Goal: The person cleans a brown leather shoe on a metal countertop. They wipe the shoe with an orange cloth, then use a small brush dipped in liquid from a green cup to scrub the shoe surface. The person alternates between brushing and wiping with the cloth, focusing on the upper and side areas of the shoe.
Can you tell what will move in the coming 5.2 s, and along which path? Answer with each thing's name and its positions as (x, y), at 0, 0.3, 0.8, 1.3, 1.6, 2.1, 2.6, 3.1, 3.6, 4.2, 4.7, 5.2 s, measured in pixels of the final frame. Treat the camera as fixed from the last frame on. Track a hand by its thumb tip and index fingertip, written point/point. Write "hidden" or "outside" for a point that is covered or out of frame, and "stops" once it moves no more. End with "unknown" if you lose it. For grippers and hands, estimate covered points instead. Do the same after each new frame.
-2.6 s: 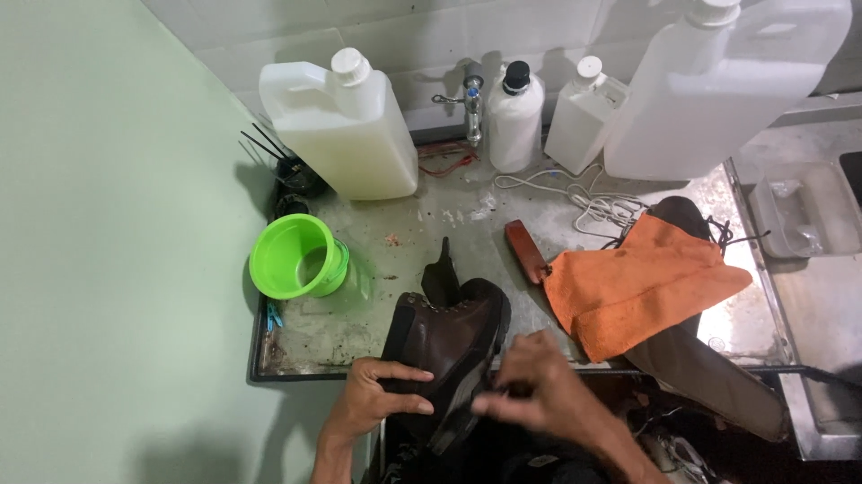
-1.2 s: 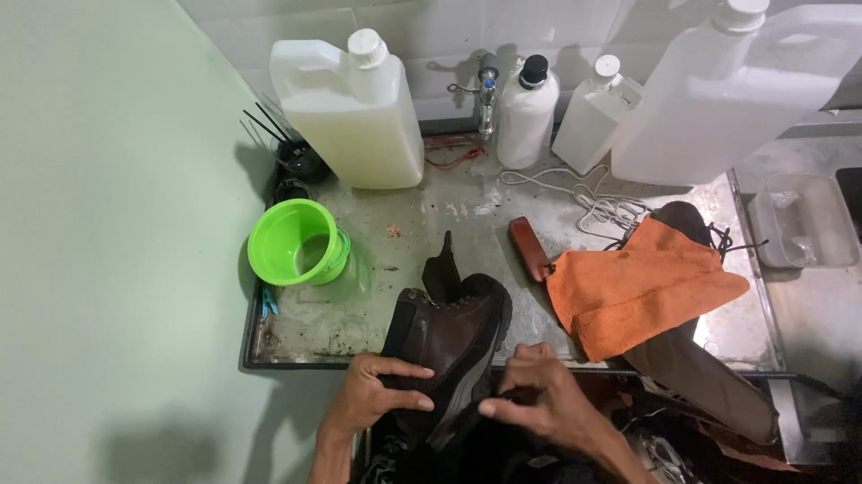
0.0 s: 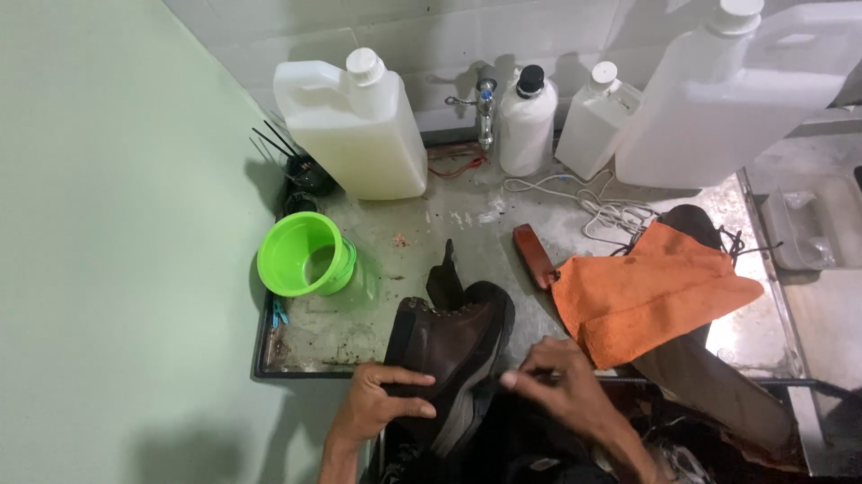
small black brush: (501, 378) (509, 365) (505, 375) (483, 396) (480, 384) (510, 349) (482, 389) (488, 382) (517, 359) (486, 411) (511, 363) (591, 325)
right hand: (503, 378)/(520, 389) (514, 368)/(529, 383) (510, 377)/(519, 387) (474, 408)/(496, 404) (481, 391)/(502, 392) (512, 346)/(528, 359) (484, 396)/(504, 393) (484, 393)/(507, 386) (520, 361)/(554, 363) (482, 426)/(511, 419) (512, 363)/(525, 375) (596, 327)/(602, 366)

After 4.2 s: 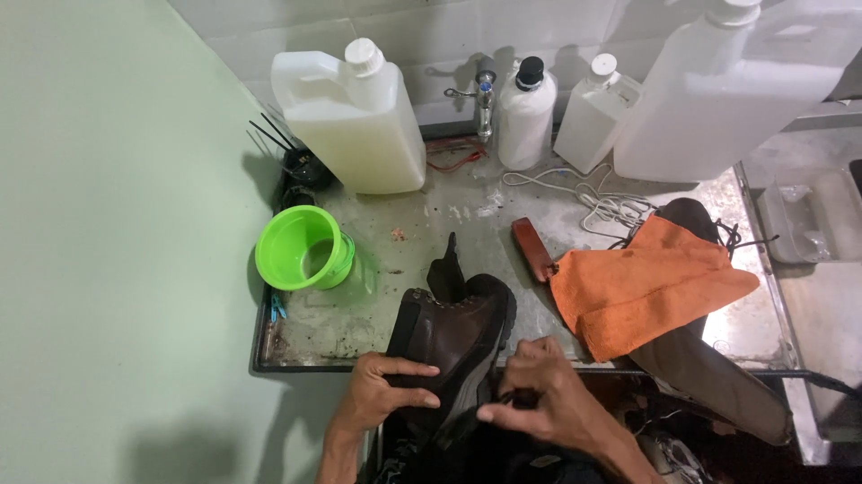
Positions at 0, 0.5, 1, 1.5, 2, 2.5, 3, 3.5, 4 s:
small black brush: (485, 403) (510, 357) (590, 319) (608, 317) (485, 432) (512, 369) (490, 387) (487, 344) hidden
orange cloth: (645, 284) (645, 284) (645, 284) (643, 283) (469, 393) (496, 372) (487, 365) (492, 325) (536, 336)
right hand: (481, 418)/(510, 412) (511, 356)/(524, 369) (595, 321)/(600, 361) (614, 333)/(624, 343) (470, 410)/(471, 406) (498, 372)/(494, 362) (508, 393)/(488, 389) (486, 351)/(469, 344) (532, 300)/(520, 291)

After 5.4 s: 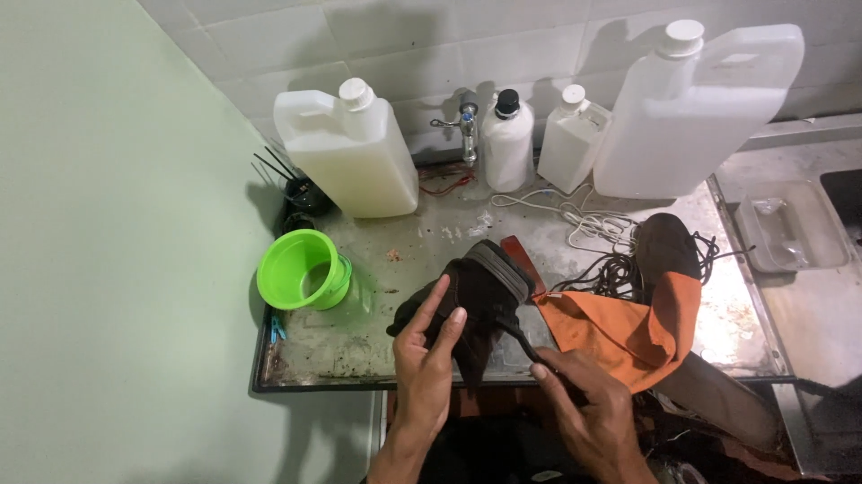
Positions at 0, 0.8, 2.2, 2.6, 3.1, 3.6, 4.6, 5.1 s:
brown leather boot: (471, 302) (455, 311) (448, 305) (451, 296) (466, 296) (478, 296) (471, 302) (478, 301)
small black brush: (527, 346) (519, 328) (529, 318) (513, 299) (523, 309) (527, 304) (525, 304) (529, 324)
left hand: (463, 312)/(447, 277) (443, 324)/(430, 291) (447, 294)/(438, 255) (455, 309)/(427, 258) (465, 298)/(449, 261) (475, 298)/(465, 259) (472, 305)/(463, 264) (472, 308)/(467, 265)
right hand: (538, 372)/(533, 354) (532, 353)/(529, 337) (541, 336)/(538, 322) (531, 324)/(521, 301) (561, 333)/(538, 310) (552, 323)/(542, 302) (546, 327)/(542, 306) (553, 345)/(542, 329)

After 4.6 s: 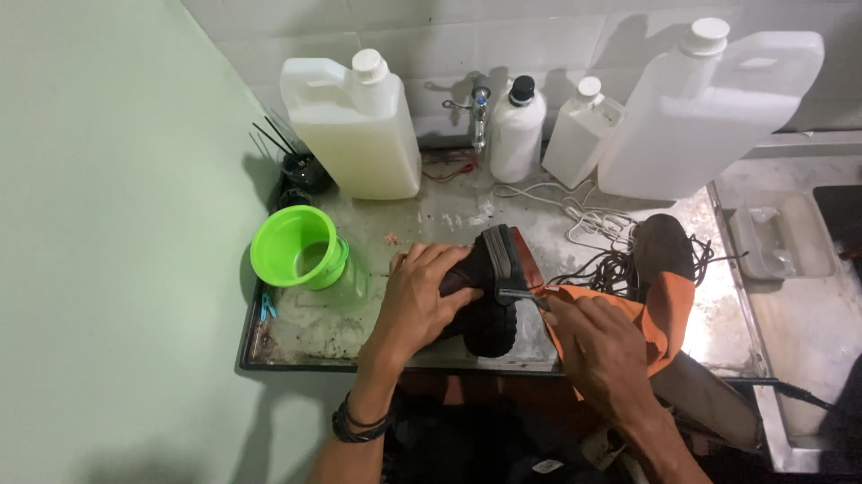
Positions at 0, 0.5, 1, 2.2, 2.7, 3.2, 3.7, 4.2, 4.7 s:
small black brush: (531, 296) (533, 316) (527, 323) (535, 318) (534, 318) (534, 313) (536, 323) stops
left hand: (477, 293)/(471, 252) (478, 297)/(475, 253) (481, 299)/(477, 254) (484, 303)/(483, 255) (483, 302)/(481, 255) (483, 299)/(481, 252) (485, 298)/(484, 249) (486, 299)/(486, 251) (488, 301)/(490, 254)
right hand: (551, 320)/(547, 299) (556, 339)/(546, 322) (544, 341)/(542, 329) (551, 340)/(559, 337) (547, 336)/(557, 336) (552, 334)/(551, 325) (554, 341)/(554, 334) (550, 340)/(555, 333) (554, 341)/(559, 340)

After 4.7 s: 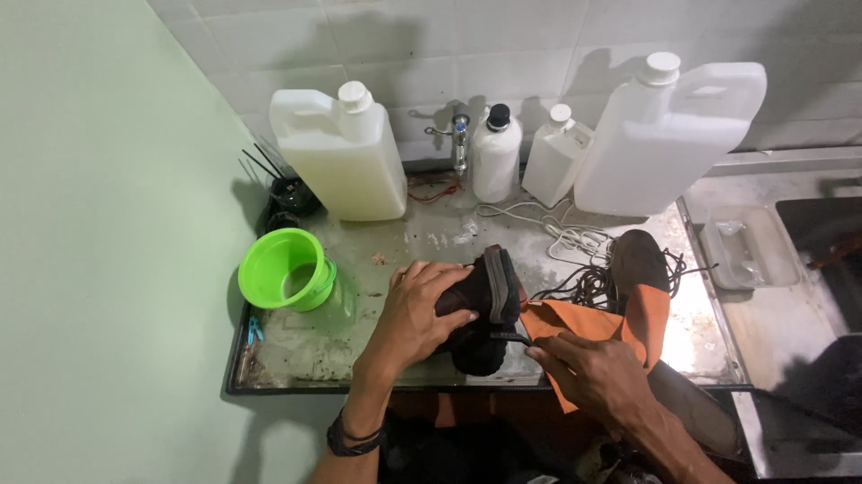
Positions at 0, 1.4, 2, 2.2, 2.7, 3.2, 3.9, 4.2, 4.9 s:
brown leather boot: (477, 308) (470, 305) (477, 304) (478, 304) (474, 308) (468, 302) (455, 301) (440, 304) (451, 310)
small black brush: (521, 339) (511, 329) (517, 331) (519, 334) (521, 294) (522, 308) (520, 323) (495, 331) (498, 310)
left hand: (472, 316)/(472, 270) (466, 317)/(463, 270) (470, 314)/(469, 269) (473, 314)/(472, 268) (471, 318)/(471, 268) (462, 310)/(462, 265) (454, 303)/(448, 264) (439, 313)/(419, 242) (445, 320)/(435, 256)
right hand: (536, 354)/(541, 352) (524, 345)/(538, 347) (530, 345)/(543, 349) (528, 350)/(534, 347) (534, 318)/(539, 309) (538, 329)/(550, 337) (529, 337)/(536, 330) (499, 340)/(495, 334) (509, 316)/(499, 314)

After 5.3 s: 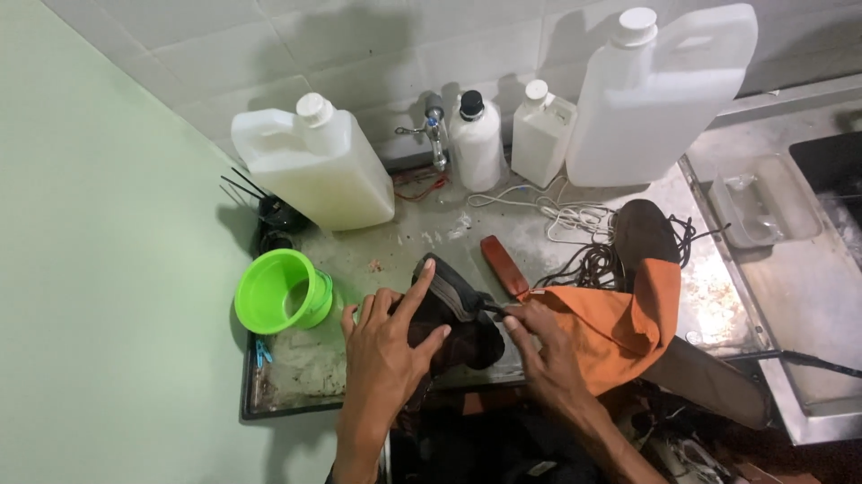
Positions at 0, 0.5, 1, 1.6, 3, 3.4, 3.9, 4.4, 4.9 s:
small black brush: (500, 309) (499, 318) (496, 325) (494, 325) (494, 325) (497, 323) (490, 322) (499, 322) (485, 323)
right hand: (509, 321)/(500, 318) (511, 324)/(499, 327) (502, 334)/(493, 337) (504, 335)/(494, 340) (502, 331)/(523, 341) (506, 329)/(517, 332) (499, 328)/(505, 323) (507, 329)/(515, 335) (490, 328)/(498, 331)

